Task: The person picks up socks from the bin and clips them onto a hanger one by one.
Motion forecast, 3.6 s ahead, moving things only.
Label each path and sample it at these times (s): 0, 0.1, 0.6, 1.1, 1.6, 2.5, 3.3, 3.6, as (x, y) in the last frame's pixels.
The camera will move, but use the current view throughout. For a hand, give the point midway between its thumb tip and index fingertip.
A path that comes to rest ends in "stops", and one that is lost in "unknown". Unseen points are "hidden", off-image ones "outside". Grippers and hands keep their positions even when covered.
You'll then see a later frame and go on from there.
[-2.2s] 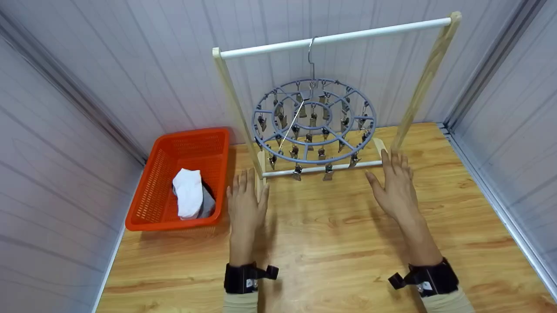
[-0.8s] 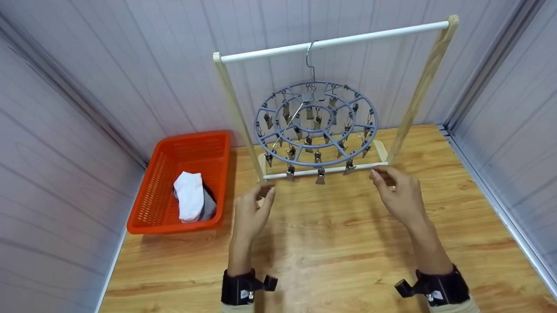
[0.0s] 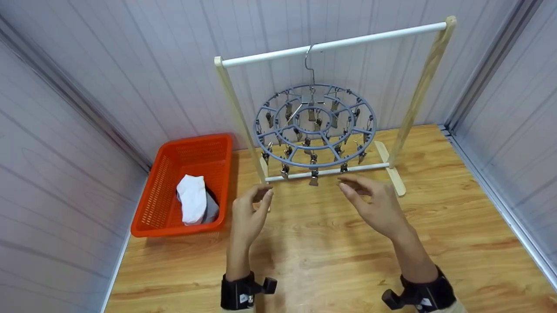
left hand: (270, 188) (269, 188) (272, 189) (272, 189) (272, 189) (257, 190) (235, 177) (224, 169)
right hand: (336, 181) (329, 180) (310, 176) (299, 174) (299, 176) (303, 176) stops

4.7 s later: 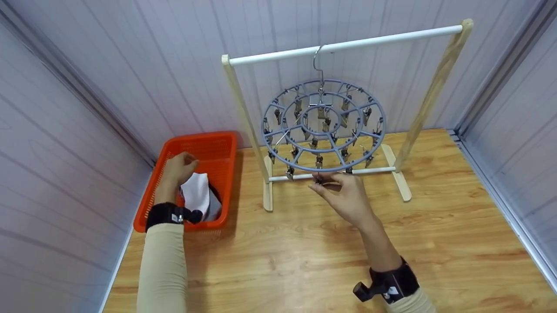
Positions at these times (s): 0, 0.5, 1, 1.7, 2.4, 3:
white sock: (197, 194) (197, 194) (197, 193) (197, 194) (198, 187) (201, 168)
left hand: (194, 160) (188, 173) (188, 178) (191, 180) (189, 160) (185, 147)

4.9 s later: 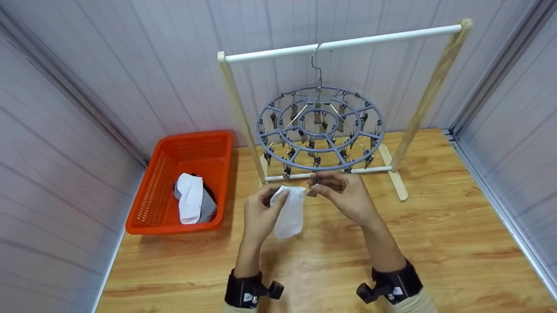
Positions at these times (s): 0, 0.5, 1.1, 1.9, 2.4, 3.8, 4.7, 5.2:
white sock: (290, 211) (293, 217) (299, 218) (295, 215) stops
left hand: (285, 189) (294, 192) (297, 194) (296, 194) stops

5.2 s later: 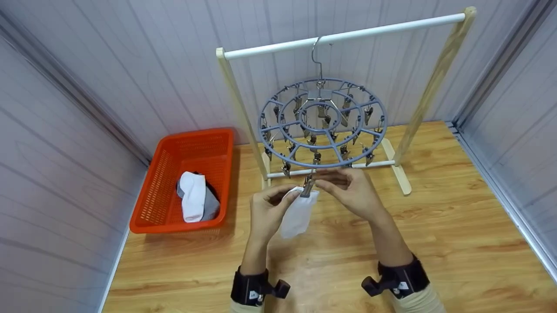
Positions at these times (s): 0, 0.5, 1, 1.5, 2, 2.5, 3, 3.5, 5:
white sock: (298, 212) (292, 211) (288, 211) (292, 209) (295, 209) (303, 194) stops
left hand: (296, 188) (289, 187) (284, 186) (286, 188) (288, 188) (280, 187) (267, 183) (258, 183) (227, 159)
right hand: (313, 176) (334, 178) (337, 173) (327, 176) (324, 177) (324, 178) stops

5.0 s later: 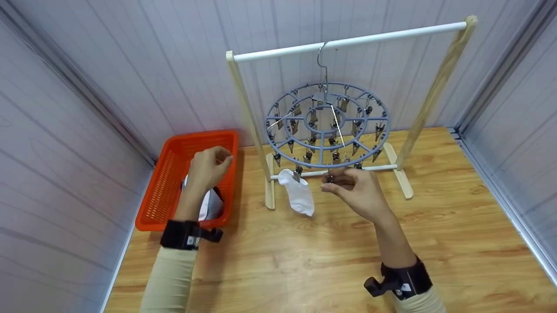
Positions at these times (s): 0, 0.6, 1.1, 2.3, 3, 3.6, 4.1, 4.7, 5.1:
white sock: (203, 203) (203, 203) (203, 203) (201, 192) (200, 192) (201, 187) (205, 176) (221, 175) (247, 184)
left hand: (230, 156) (209, 153) (189, 172) (188, 182) (190, 173) (187, 162) (187, 154) (201, 156) (226, 169)

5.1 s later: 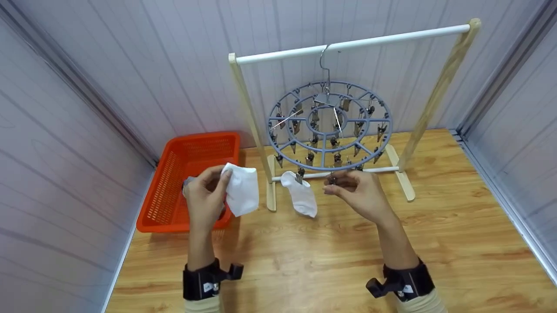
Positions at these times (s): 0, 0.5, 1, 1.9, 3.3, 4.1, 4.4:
white sock: (242, 190) (268, 202) (279, 205) (292, 209) (301, 211) stops
left hand: (227, 169) (254, 184) (267, 187) (285, 189) (296, 192) stops
right hand: (323, 183) (325, 182) (324, 182) (317, 184) (313, 183) stops

